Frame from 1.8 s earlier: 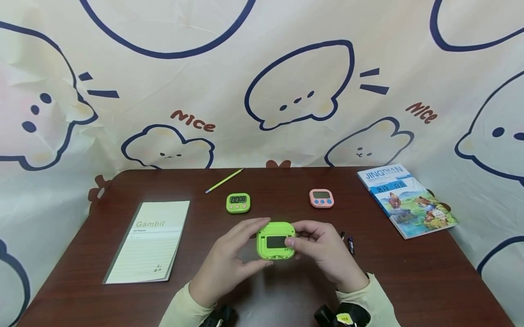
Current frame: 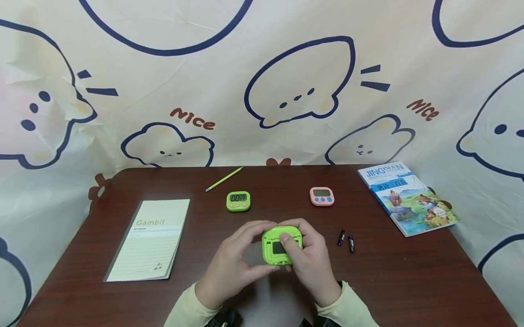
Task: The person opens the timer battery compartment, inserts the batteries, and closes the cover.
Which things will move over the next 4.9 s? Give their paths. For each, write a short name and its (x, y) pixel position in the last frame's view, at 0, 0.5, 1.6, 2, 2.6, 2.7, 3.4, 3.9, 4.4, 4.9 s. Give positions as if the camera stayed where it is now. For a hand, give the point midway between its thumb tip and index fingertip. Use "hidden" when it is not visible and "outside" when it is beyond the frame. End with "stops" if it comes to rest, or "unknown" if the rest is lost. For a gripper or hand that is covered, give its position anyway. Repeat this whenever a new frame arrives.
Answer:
green timer: (280, 246) (281, 248) (272, 242) stops
green battery cover: (282, 230) (283, 231) (301, 225) (301, 249) (305, 265) stops
blue and black battery: (351, 243) (351, 243) (351, 243) (351, 243) (351, 243) (351, 243) (351, 243) (350, 242) (351, 237) (317, 240)
left hand: (272, 245) (272, 248) (262, 243) stops
right hand: (273, 231) (279, 229) (299, 226) (299, 247) (303, 261) (304, 261) (331, 248) (347, 241) (345, 239) (311, 239)

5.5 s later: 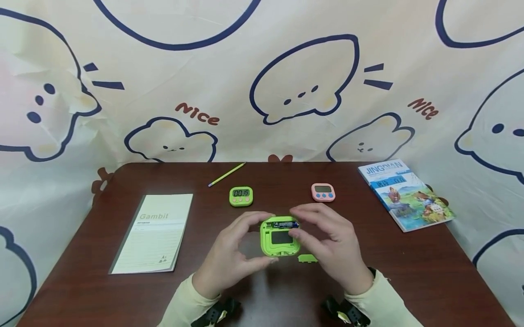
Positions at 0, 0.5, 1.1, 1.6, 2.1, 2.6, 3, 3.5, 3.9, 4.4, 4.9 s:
green timer: (280, 236) (282, 238) (285, 240) (285, 239) (284, 240) (286, 242) (282, 239) (287, 243) (289, 245) (292, 253) (291, 251)
green battery cover: (308, 258) (308, 258) (308, 258) (308, 258) (308, 258) (308, 258) (307, 256) (304, 236) (300, 216) (294, 231) (291, 233)
blue and black battery: (284, 224) (284, 226) (288, 227) (285, 226) (283, 226) (288, 228) (284, 225) (288, 229) (290, 231) (293, 239) hidden
left hand: (269, 236) (271, 238) (274, 239) (275, 240) (278, 240) (279, 243) (275, 239) (280, 243) (282, 246) (284, 253) (284, 252)
right hand: (286, 223) (292, 221) (291, 223) (287, 223) (288, 222) (298, 229) (302, 254) (300, 244) (301, 217) (295, 232) (289, 236)

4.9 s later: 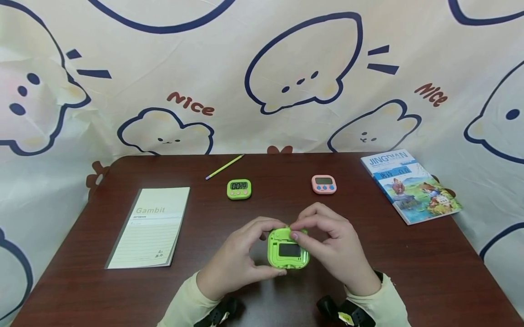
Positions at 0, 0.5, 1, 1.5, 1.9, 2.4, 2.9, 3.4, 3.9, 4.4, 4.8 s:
green timer: (288, 249) (287, 247) (284, 243) (279, 240) (279, 240) (282, 235) (282, 239) (278, 235) (279, 234) (282, 232) (282, 237)
green battery cover: (287, 232) (285, 229) (283, 226) (278, 224) (278, 223) (283, 221) (285, 226) hidden hidden hidden hidden
left hand: (280, 249) (278, 248) (276, 243) (271, 242) (271, 241) (271, 238) (267, 237) (265, 234) (266, 234) (268, 234) (272, 238)
right hand: (286, 233) (285, 232) (277, 238) (275, 241) (275, 241) (278, 236) (277, 238) (276, 237) (280, 235) (283, 226) (282, 228)

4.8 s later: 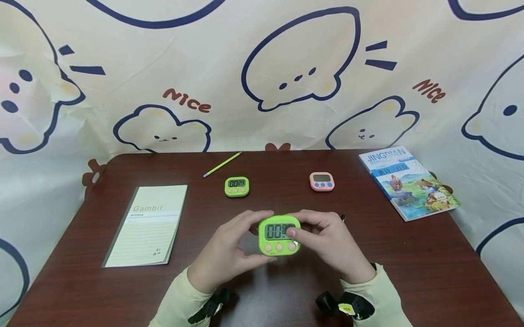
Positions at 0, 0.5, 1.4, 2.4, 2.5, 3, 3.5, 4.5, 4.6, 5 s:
green timer: (279, 235) (274, 230) (281, 225) (280, 186) stops
left hand: (270, 236) (265, 231) (272, 222) (270, 186) (269, 185) (268, 183) (268, 184) (302, 180) (306, 183) (310, 185)
right hand: (279, 226) (276, 228) (283, 222) (281, 187) (280, 186) (279, 186) (280, 186) (314, 176) (319, 177) (324, 184)

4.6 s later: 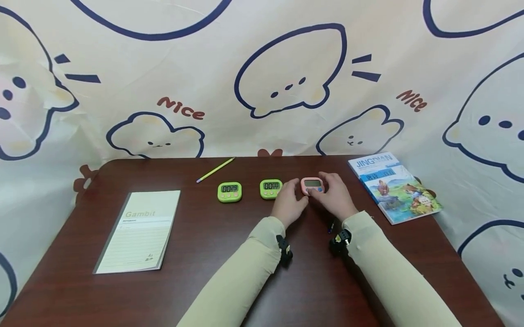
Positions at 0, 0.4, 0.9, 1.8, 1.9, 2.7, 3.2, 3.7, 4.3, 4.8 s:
pink timer: (313, 186) (312, 187) (309, 186) (283, 208) (280, 212) (276, 236) (276, 233) (274, 237) (273, 236) (274, 231)
left hand: (297, 187) (302, 189) (297, 188) (271, 212) (268, 217) (263, 237) (260, 235) (256, 238) (253, 237) (259, 233)
right hand: (310, 181) (314, 188) (311, 188) (289, 210) (286, 214) (279, 233) (280, 234) (277, 233) (274, 239) (277, 233)

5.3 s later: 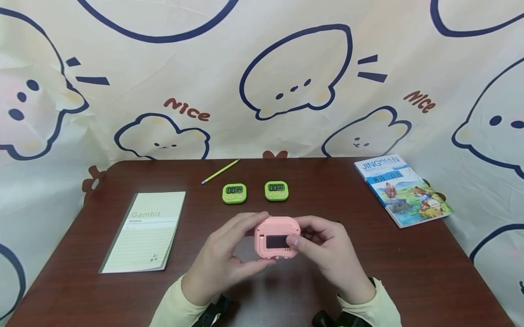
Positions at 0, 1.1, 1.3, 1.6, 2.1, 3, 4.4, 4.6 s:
pink timer: (277, 238) (285, 245) (285, 244) (285, 245) (279, 239) (269, 234) stops
pink battery cover: (278, 222) (287, 229) (287, 229) (286, 227) (298, 213) (300, 243) (292, 260) (292, 260)
left hand: (267, 237) (277, 245) (278, 245) (277, 246) (270, 240) (259, 235) stops
right hand: (281, 230) (276, 230) (275, 229) (276, 227) (291, 212) (297, 241) (299, 249) (315, 238)

